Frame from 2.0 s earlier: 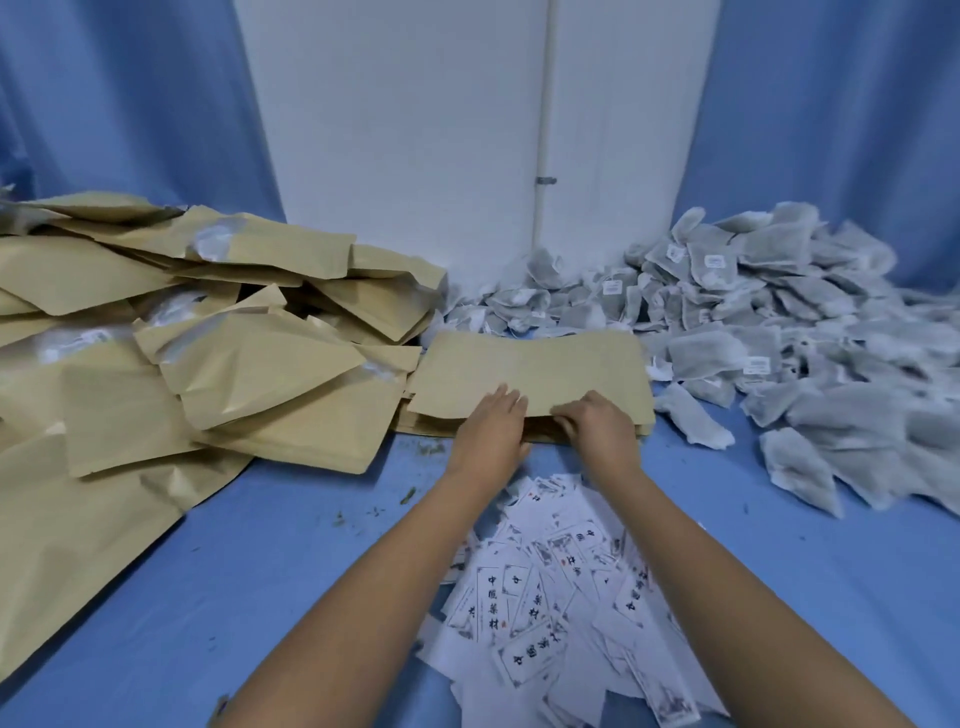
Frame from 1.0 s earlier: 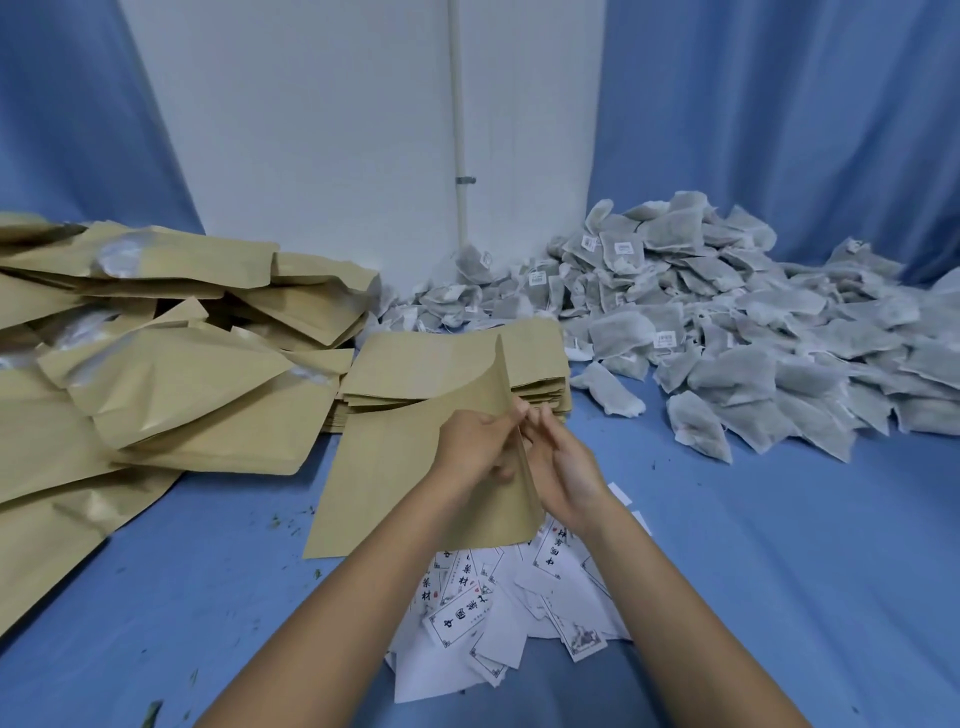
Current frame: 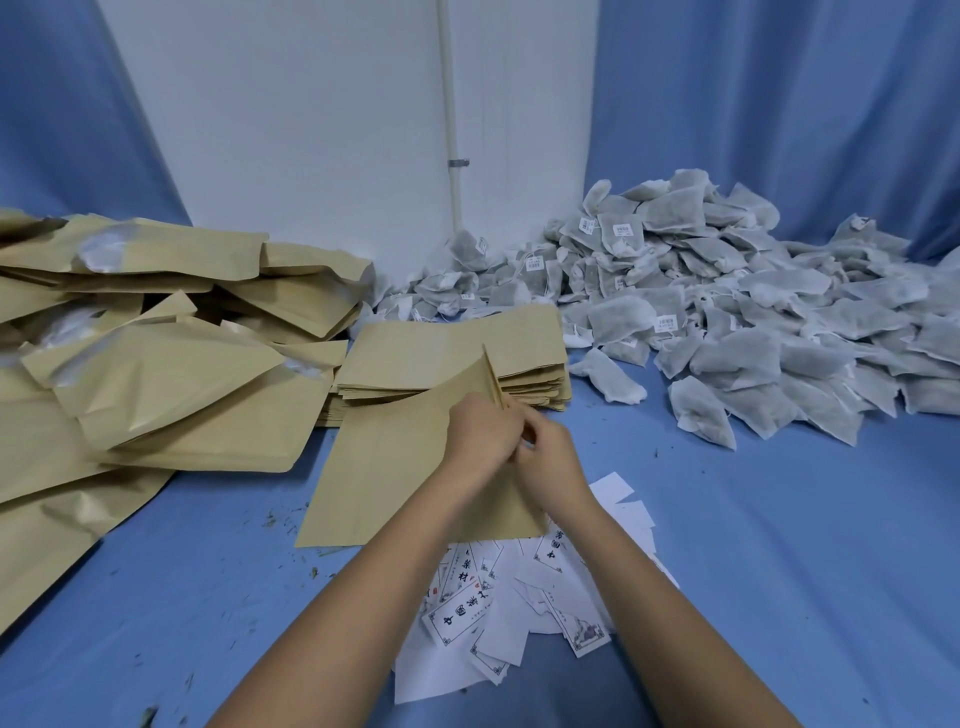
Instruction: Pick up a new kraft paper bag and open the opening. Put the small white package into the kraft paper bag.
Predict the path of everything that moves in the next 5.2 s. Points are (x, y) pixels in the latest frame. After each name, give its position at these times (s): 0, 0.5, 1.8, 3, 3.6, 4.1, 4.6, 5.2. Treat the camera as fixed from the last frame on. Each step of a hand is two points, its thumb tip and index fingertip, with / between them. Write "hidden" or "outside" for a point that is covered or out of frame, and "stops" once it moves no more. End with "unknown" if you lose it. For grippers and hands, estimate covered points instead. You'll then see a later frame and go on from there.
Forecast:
kraft paper bag with window: (413, 458) (412, 470) (481, 396) (489, 371) (529, 342) (473, 363) (463, 366) (448, 374)
bunch of small white sachets: (702, 411) (702, 411) (702, 411) (702, 411) (647, 385) (630, 392) (606, 398) (607, 451)
left hand: (512, 409)/(508, 434) (486, 421)/(485, 438) (562, 427)/(618, 412) (608, 318)/(565, 342) (649, 334)/(606, 353) (593, 353)/(550, 374) (585, 363)/(541, 382) (585, 365)/(535, 382)
right hand: (514, 431)/(488, 420) (543, 418)/(532, 428) unknown

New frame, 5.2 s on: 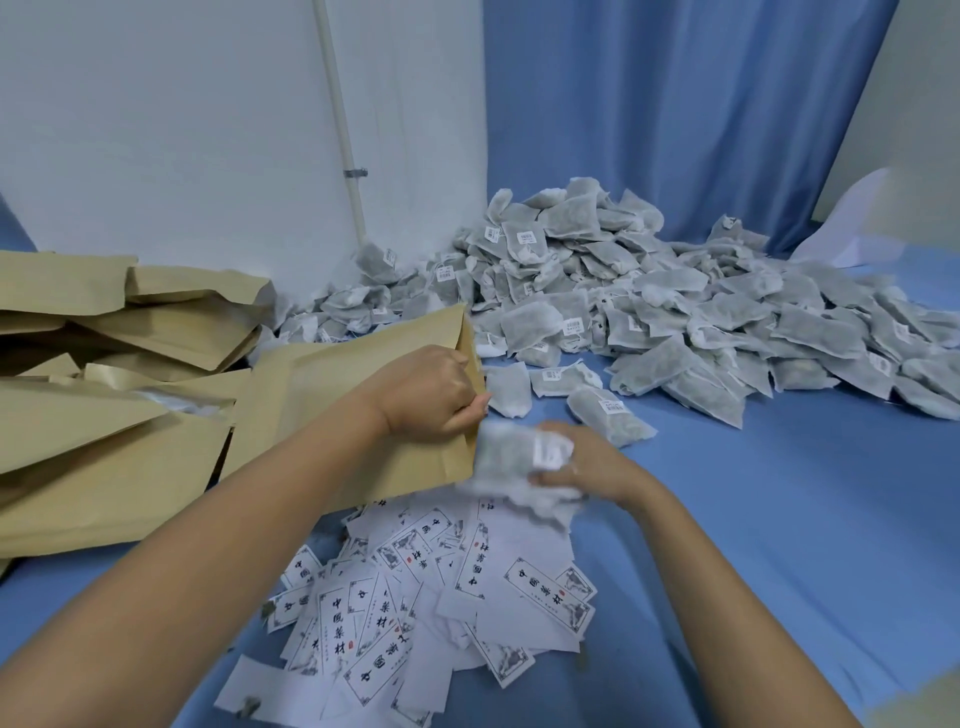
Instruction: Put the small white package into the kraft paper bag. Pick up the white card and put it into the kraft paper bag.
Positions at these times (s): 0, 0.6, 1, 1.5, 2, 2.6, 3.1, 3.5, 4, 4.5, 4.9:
kraft paper bag with window: (345, 408) (314, 420) (347, 446) (361, 409) (343, 406) (321, 426) (219, 473) (214, 478) (222, 476) (262, 452) (290, 446)
bunch of small white sachets: (521, 465) (472, 422) hidden hidden hidden hidden hidden hidden hidden hidden hidden
bunch of small white sachets: (609, 416) (609, 416) (609, 416) (558, 362) (542, 335) hidden hidden hidden hidden hidden hidden
white printed card: hidden hidden hidden hidden hidden hidden (409, 505) (407, 475) (396, 402) hidden hidden
left hand: (488, 385)/(440, 406) (441, 334)/(422, 376) (446, 362)/(416, 398) (489, 371)/(452, 399) (467, 360)/(433, 393) (485, 367)/(450, 401) (348, 376)/(315, 415) (357, 387)/(324, 425) (368, 388)/(342, 424) (396, 380)/(367, 416) (417, 379)/(389, 416)
right hand: (528, 479)/(525, 451) (480, 421)/(462, 435) (445, 412)/(427, 401) (570, 379)/(576, 361) (532, 367)/(541, 357) (542, 500)/(498, 498) (405, 536)/(391, 503) (396, 480)/(399, 476) (401, 402)/(386, 400) (377, 433)/(375, 444) (413, 374)/(402, 382)

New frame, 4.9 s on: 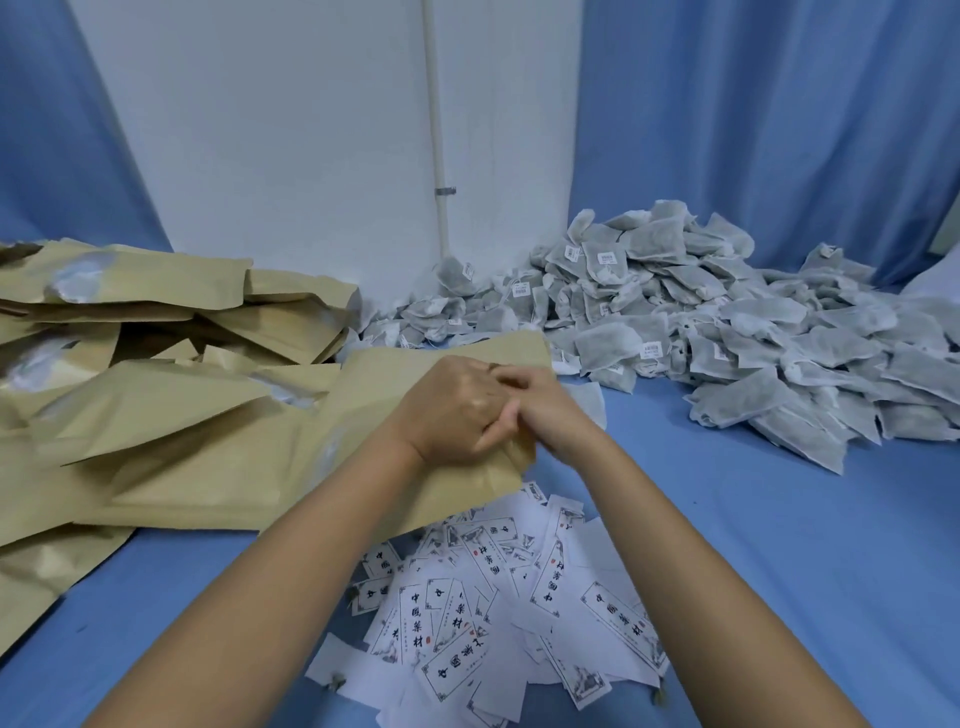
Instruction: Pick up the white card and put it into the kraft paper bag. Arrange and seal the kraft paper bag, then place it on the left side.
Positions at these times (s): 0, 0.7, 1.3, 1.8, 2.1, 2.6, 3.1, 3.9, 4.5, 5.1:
kraft paper bag with window: (390, 443) (462, 314) (468, 405) (456, 385) (448, 375) (443, 368) (435, 350) (428, 342) (445, 368) (354, 366)
left hand: (515, 391)/(484, 423) (511, 407)/(473, 351) (458, 469)/(448, 445) (446, 466)/(434, 436) (445, 462)/(430, 431) (446, 457)/(431, 427) (447, 452)/(433, 427) (450, 452)/(441, 435) (445, 462)/(438, 434) (337, 447)/(331, 417)
right hand: (502, 385)/(493, 392) (550, 359)/(535, 354) (552, 417)/(544, 418) (545, 422)/(544, 417) (526, 430)/(523, 433) (501, 443)/(499, 449) (474, 454)/(474, 462) (443, 482)/(445, 481) (519, 429)/(516, 430) (453, 397)/(452, 406)

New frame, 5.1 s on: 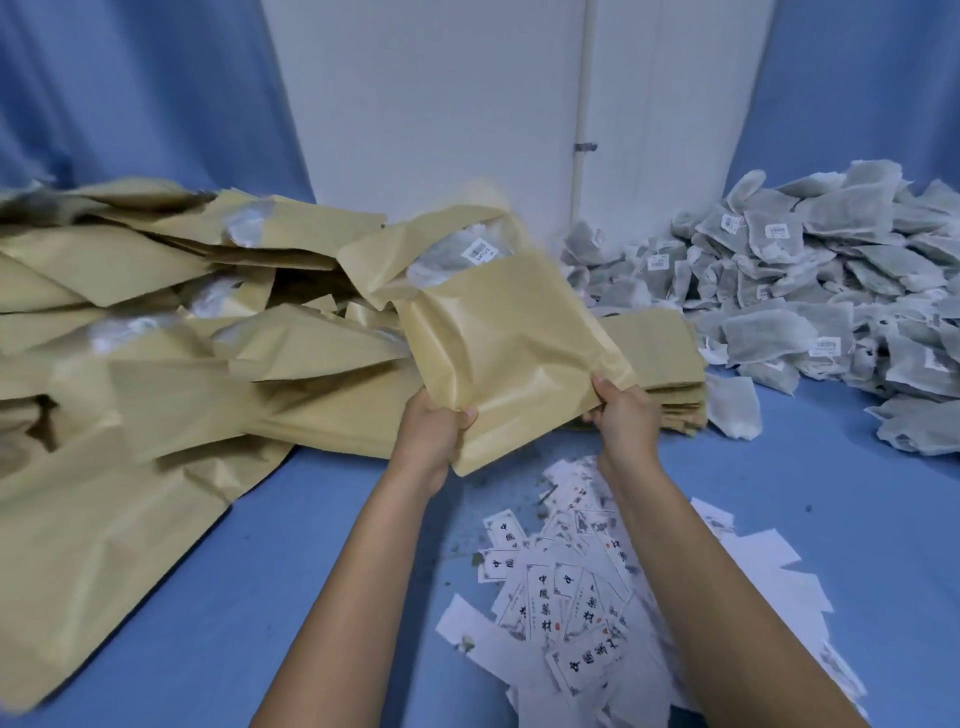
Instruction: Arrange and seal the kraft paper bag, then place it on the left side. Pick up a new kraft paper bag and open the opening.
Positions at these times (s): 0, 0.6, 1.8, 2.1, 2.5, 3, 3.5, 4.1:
kraft paper bag with window: (487, 330) (505, 342) (316, 250) stops
kraft paper bag with window: (645, 348) (645, 348) (582, 356) (580, 371) (637, 450) (627, 450) (634, 438) (619, 426)
left hand: (474, 412)/(473, 381) (477, 420)/(479, 388) (579, 416)/(585, 373) (577, 436)/(601, 407) (690, 528)/(671, 515) (746, 452)/(732, 477) (739, 451)/(751, 445) (697, 437)/(709, 461)
right hand: (596, 376)/(595, 386) (609, 392)/(601, 390) (629, 404)/(613, 397) (682, 373)/(674, 372) (752, 423)/(737, 413) (739, 412)/(697, 400) (744, 413)/(714, 382) (722, 428)/(699, 427)

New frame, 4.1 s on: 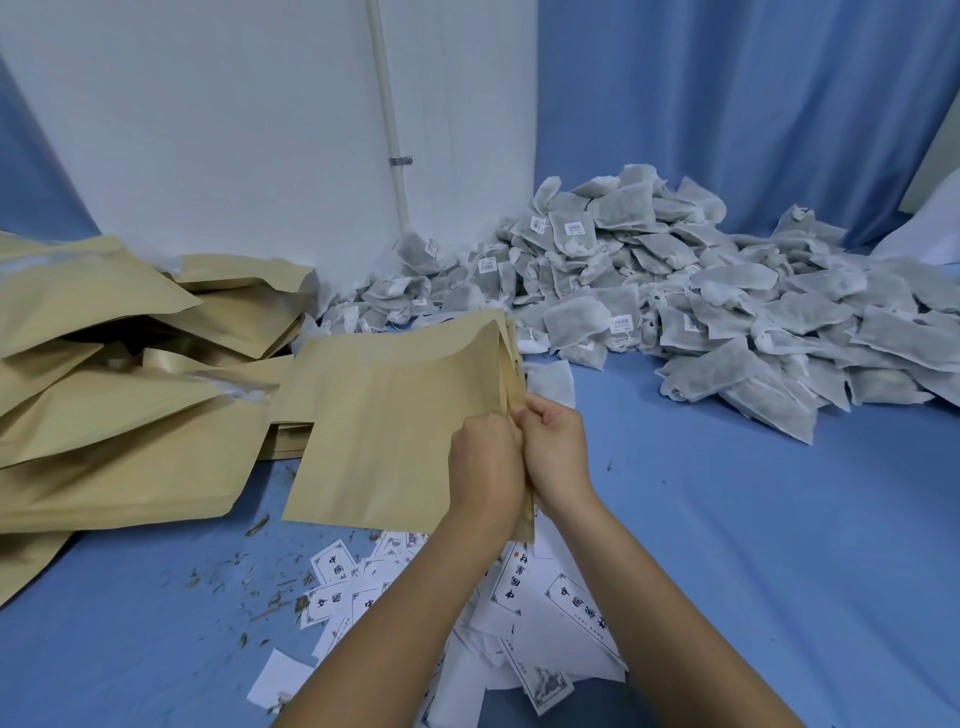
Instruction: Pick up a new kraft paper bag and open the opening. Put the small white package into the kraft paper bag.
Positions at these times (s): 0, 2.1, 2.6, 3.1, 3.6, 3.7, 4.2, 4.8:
kraft paper bag with window: (408, 435) (471, 410) (524, 389) (512, 390) (456, 416) (446, 420) (406, 406) (391, 400)
bunch of small white sachets: (735, 384) (735, 384) (728, 375) (667, 351) (648, 359) (650, 355) (563, 385) (528, 408)
left hand: (492, 429)/(503, 449) (601, 352)/(574, 368) (645, 363)/(606, 374) (619, 348)/(580, 365) (577, 384)/(539, 399) (567, 389)/(530, 403) (520, 346)/(497, 374) (548, 342)/(516, 383)
right hand: (516, 415)/(496, 419) (556, 339)/(542, 333) (692, 386)/(754, 385) (649, 376)/(654, 365) (651, 367)/(637, 351) (653, 364)/(632, 348) (552, 394)/(543, 383) unknown

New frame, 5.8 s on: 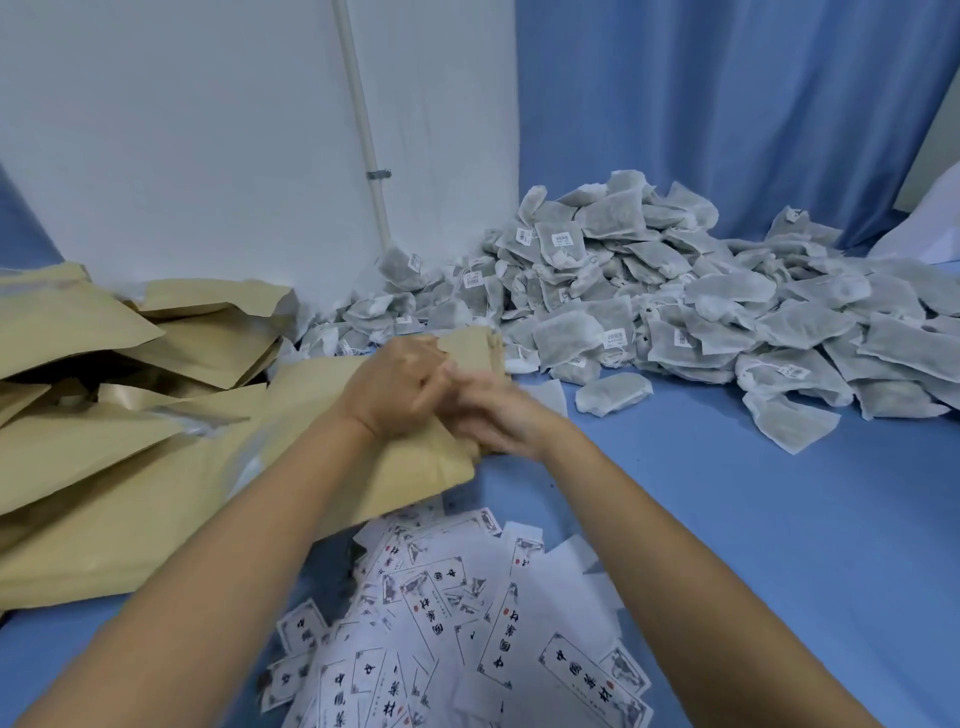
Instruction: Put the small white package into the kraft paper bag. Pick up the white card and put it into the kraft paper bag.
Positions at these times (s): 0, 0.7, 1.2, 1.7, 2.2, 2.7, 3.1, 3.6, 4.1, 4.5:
kraft paper bag with window: (345, 450) (337, 472) (250, 516) (211, 548) (216, 562) (249, 547) (224, 545) (373, 403) (403, 421) (390, 409)
white printed card: hidden hidden hidden (435, 526) (440, 452) hidden hidden hidden hidden hidden
left hand: (449, 351)/(427, 392) (451, 359)/(427, 404) (364, 360)/(339, 418) (348, 417)/(316, 467) (365, 420)/(335, 467) (393, 416)/(364, 466) (434, 413)/(410, 457) (350, 434)/(305, 405) (401, 502)/(391, 475) (392, 495)/(372, 468)
right hand: (459, 391)/(441, 390) (487, 406)/(505, 383) (363, 451)/(332, 438) (426, 528)/(452, 533) (420, 412)/(412, 425) (366, 470)/(348, 481) (401, 371)/(356, 419) (470, 381)/(452, 371) (506, 432)/(499, 447) (498, 441)/(496, 449)

